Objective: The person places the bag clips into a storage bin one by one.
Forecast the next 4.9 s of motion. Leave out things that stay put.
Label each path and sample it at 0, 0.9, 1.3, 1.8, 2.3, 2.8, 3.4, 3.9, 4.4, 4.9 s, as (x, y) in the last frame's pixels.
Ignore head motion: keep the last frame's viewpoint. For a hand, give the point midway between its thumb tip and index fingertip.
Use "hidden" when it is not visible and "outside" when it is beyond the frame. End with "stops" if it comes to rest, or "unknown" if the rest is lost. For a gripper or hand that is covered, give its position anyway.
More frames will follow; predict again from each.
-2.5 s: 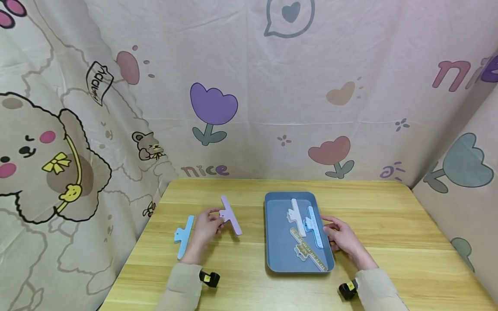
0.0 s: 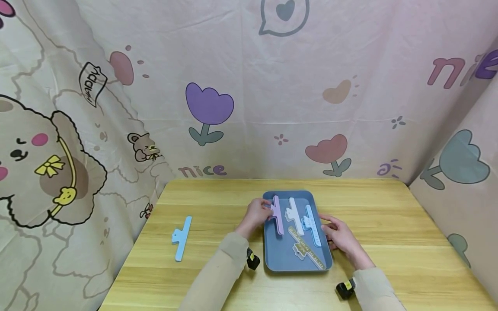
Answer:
left hand: (268, 209) (269, 209) (266, 207) (249, 207) (221, 214) (197, 219) (172, 221) (158, 229) (164, 233) (170, 236)

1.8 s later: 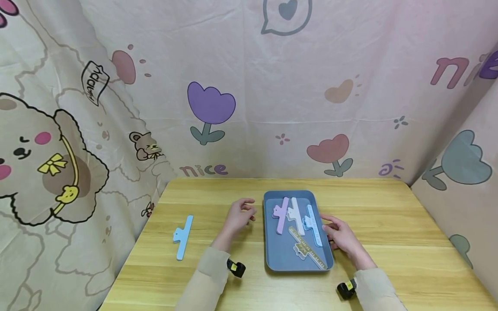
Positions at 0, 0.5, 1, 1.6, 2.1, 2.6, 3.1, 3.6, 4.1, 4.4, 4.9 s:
light blue bag clip: (184, 237) (184, 237) (184, 237) (184, 237) (184, 237) (184, 237) (188, 235) (190, 236) (191, 237) (193, 236) (201, 229)
left hand: (250, 206) (222, 213) (198, 218) (173, 220) (160, 228) (166, 232) (171, 234) (174, 235) (175, 236) (177, 234) (185, 228)

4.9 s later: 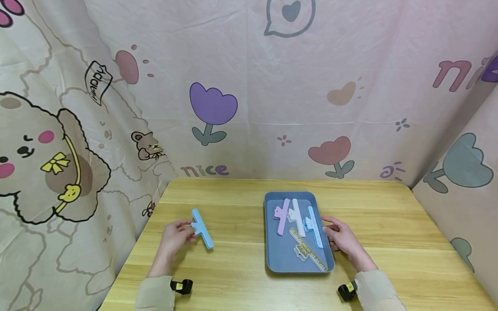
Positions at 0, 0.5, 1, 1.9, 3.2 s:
light blue bag clip: (202, 229) (220, 225) (248, 220) (276, 237) (282, 249)
left hand: (186, 228) (207, 224) (235, 218) (267, 235) (267, 240)

